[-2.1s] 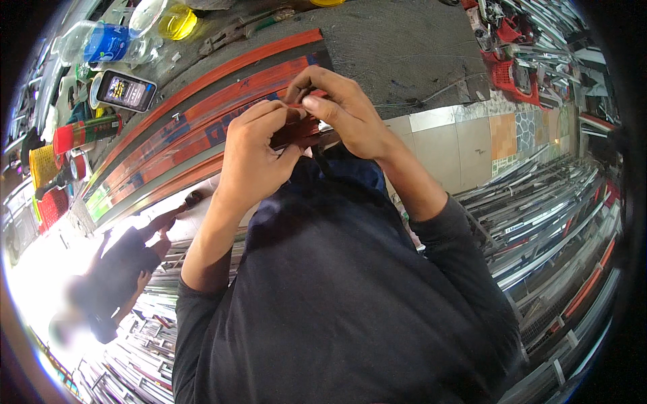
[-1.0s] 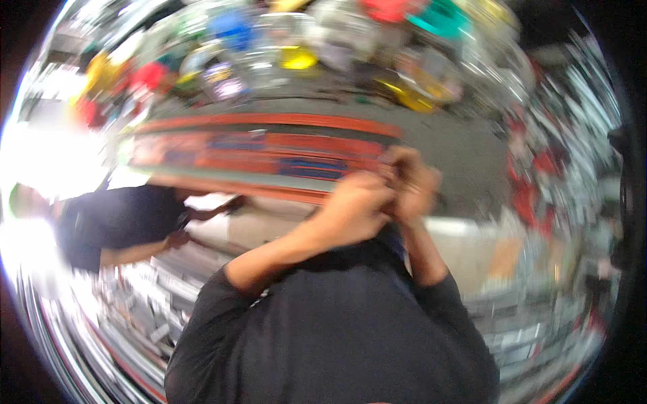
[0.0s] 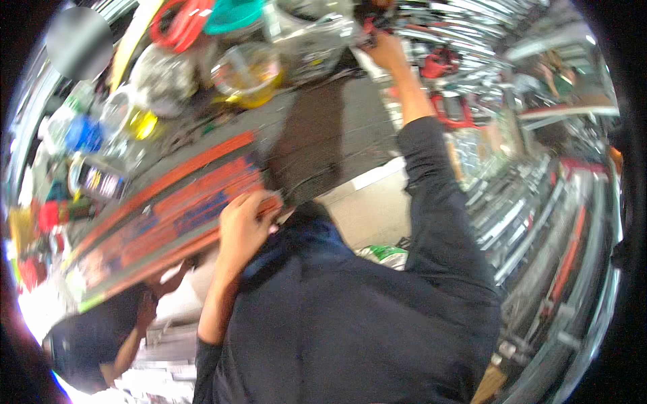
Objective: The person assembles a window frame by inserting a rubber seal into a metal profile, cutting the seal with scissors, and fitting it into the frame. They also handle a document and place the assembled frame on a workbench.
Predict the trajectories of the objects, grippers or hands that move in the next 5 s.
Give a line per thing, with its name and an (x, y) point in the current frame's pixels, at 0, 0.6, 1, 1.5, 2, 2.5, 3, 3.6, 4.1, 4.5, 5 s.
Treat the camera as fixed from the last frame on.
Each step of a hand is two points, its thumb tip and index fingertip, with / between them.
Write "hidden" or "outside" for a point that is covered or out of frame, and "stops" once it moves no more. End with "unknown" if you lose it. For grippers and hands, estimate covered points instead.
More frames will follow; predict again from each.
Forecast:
long red-brown metal profile: (177, 255) (172, 263) (167, 253) (174, 257) (161, 263) (160, 262) (161, 262) (164, 264) (167, 261) (162, 262) (163, 266)
silver metal pliers: (366, 36) (153, 181) (149, 270) hidden hidden hidden hidden hidden hidden hidden hidden
left hand: (271, 214)/(267, 199) (272, 207)/(269, 194) (293, 196)/(288, 186) (276, 204)/(274, 193) (268, 197)/(260, 178) (259, 203)/(253, 185) (257, 205)/(253, 189) (267, 204)/(264, 188) (264, 200)/(259, 192) (265, 204)/(263, 193) (264, 209)/(261, 194)
right hand: (355, 49)/(369, 37) (184, 224)/(177, 162) (159, 291)/(156, 268) (272, 156)/(263, 160) (281, 173)/(273, 184) (285, 172)/(276, 190) (280, 172)/(277, 185) (239, 157)/(252, 150) (263, 156)/(273, 151) (278, 197)/(284, 194) (275, 202)/(283, 199)

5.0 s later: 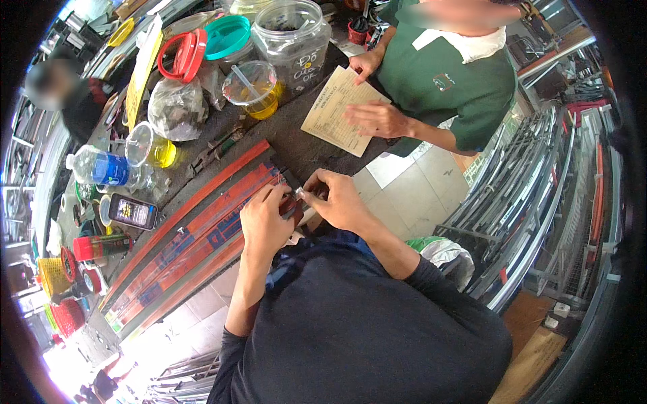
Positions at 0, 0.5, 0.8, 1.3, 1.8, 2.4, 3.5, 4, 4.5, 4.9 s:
long red-brown metal profile: (202, 277) (203, 272) (201, 276) (204, 274) (204, 277) (205, 270) (198, 269) (203, 261) (210, 263) (205, 266)
black-handled scissors: (337, 70) (337, 70) (337, 70) (337, 70) (337, 70) (337, 70) (329, 75) (335, 154) (325, 214) (321, 214)
left hand: (293, 207)/(287, 193) (294, 209)/(290, 194) (292, 209)/(287, 192) (295, 216)/(292, 201) (293, 221)/(291, 207) (289, 216)/(285, 206) (286, 206)/(281, 194) (288, 205)/(283, 193) (277, 202)/(271, 193) (278, 201)/(274, 191)
right hand: (301, 198)/(309, 194) (297, 196)/(305, 197) (296, 193)/(303, 196) (297, 199)/(309, 199) (298, 204)/(307, 208) (295, 200)/(304, 206) (337, 76)/(336, 74) (332, 177)/(329, 175) (315, 229)/(309, 245) (309, 234)/(305, 240)

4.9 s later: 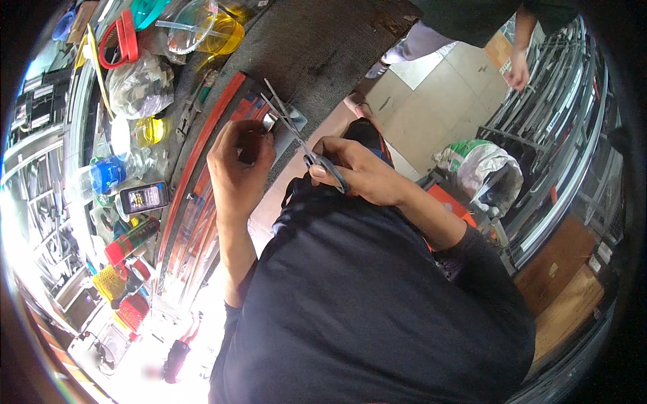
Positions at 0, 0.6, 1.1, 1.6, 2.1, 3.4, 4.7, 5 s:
long red-brown metal profile: (202, 237) (211, 250) (213, 249) (215, 245) (213, 244) (214, 255) (226, 254) (229, 253)
black-handled scissors: (304, 147) (296, 149) (301, 146) (304, 147) (321, 149) (331, 126) (343, 69) (336, 62)
left hand: (266, 138)/(258, 129) (277, 148)/(264, 137) (291, 150)/(276, 141) (288, 151)/(277, 141) (291, 149)/(279, 139) (309, 145)/(296, 137) (325, 133)/(311, 126) (328, 133)/(317, 125)
right hand: (305, 172)/(310, 175) (299, 184)/(331, 153) (326, 175)/(343, 153) (318, 179)/(342, 160) (327, 172)/(341, 147) (356, 156)/(360, 137) (350, 97)/(375, 85) (348, 91)/(373, 74)

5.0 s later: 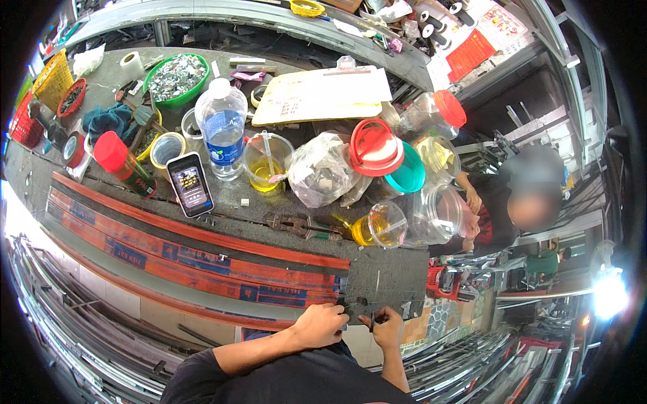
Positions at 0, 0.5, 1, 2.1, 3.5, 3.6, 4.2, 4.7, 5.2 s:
long red-brown metal profile: (172, 301) (171, 303) (204, 311) (190, 310) (217, 318) (219, 318) (244, 330) (229, 330) (243, 327)
black-handled scissors: (375, 306) (384, 306) (351, 323) (341, 329) (397, 249) stops
thin seal cord: hidden hidden hidden hidden hidden hidden hidden (371, 311) (351, 310)
left hand: (339, 333)/(339, 324) (337, 333)/(337, 324) (330, 329)/(348, 312) (318, 322)/(324, 316) (336, 326)/(349, 301) (336, 326)/(349, 301) (328, 332)/(340, 316) (325, 328)/(342, 314) (326, 327)/(336, 309)
right hand: (357, 317)/(376, 322) (368, 308)/(380, 309) (332, 339)/(347, 336) (311, 341)/(327, 326) (389, 251)/(388, 253) (385, 260)/(383, 262) (359, 294)/(332, 295) (359, 297)/(325, 301) (352, 315)/(361, 310)

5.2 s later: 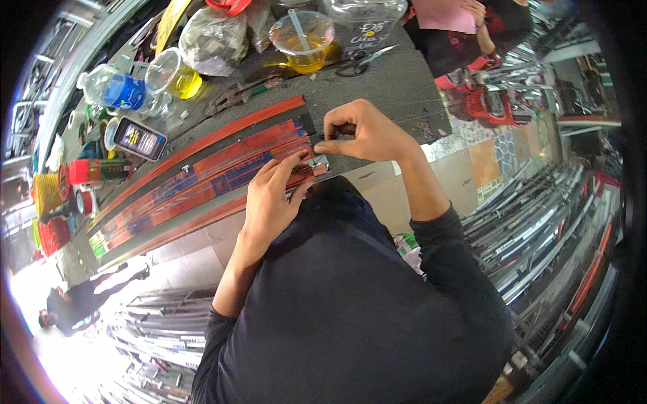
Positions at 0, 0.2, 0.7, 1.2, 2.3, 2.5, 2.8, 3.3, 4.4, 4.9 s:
long red-brown metal profile: (202, 220) (199, 219) (203, 218) (218, 218) (212, 211) (207, 212) (207, 211) (203, 214) (201, 227) (211, 226)
pale yellow order form: hidden hidden hidden hidden (458, 6) (458, 6) (458, 6) (458, 6) (326, 91) (337, 104)
thin seal cord: (317, 148) (334, 148) (368, 128) hidden (366, 123) (365, 125) (325, 156) (329, 163) (348, 154) hidden
left hand: (307, 182)/(302, 156) (302, 181)/(298, 160) (302, 188)/(298, 169) (323, 188)/(317, 176) (319, 177)/(315, 159) (316, 178)/(313, 159) (315, 176)/(311, 157) (314, 176)/(310, 156) (326, 188)/(323, 174) (325, 187)/(323, 173)
right hand: (319, 153)/(336, 144) (334, 153)/(346, 144) (322, 122)/(291, 134) (304, 159)/(284, 150) (331, 108)/(293, 140) (312, 135)/(310, 146) (326, 158)/(329, 156) (325, 168)/(327, 164) (371, 81)/(365, 76) (377, 86)/(372, 80)

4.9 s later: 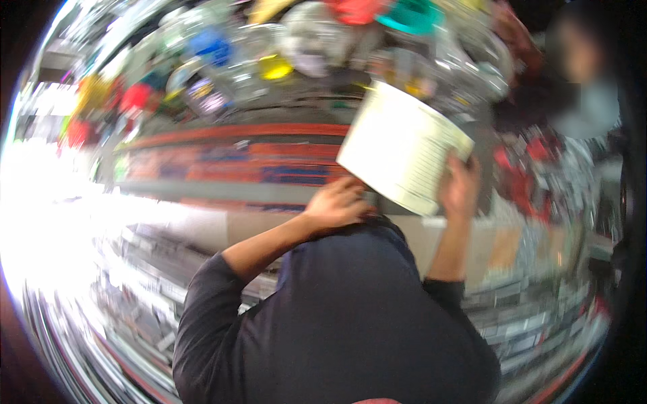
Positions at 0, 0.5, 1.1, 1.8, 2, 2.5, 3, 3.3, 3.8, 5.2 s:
long red-brown metal profile: (243, 205) (227, 200) (214, 197) stops
pale yellow order form: (404, 147) (396, 134) (350, 121) (434, 104) (410, 130) (328, 168) (317, 173) (312, 151) (319, 127) outside
folded pale yellow order form: hidden hidden (280, 128) (308, 149) (310, 149) (291, 119) (312, 112) (310, 96) (316, 172) outside
left hand: (361, 217)/(366, 205) (372, 196)/(385, 169) (301, 141)/(315, 140) (289, 134)/(312, 139) (276, 131)/(309, 132) (306, 163)/(308, 138) (308, 160)/(316, 135) (291, 151)/(292, 127) (277, 146)/(278, 121) outside
right hand: (448, 151)/(445, 142) (444, 138)/(445, 124) (401, 105)/(391, 109) (483, 105)/(465, 105) (437, 105)/(424, 112) (347, 130)/(349, 125) (350, 134)/(317, 134) (351, 128)/(344, 120) (357, 95)/(351, 96) outside

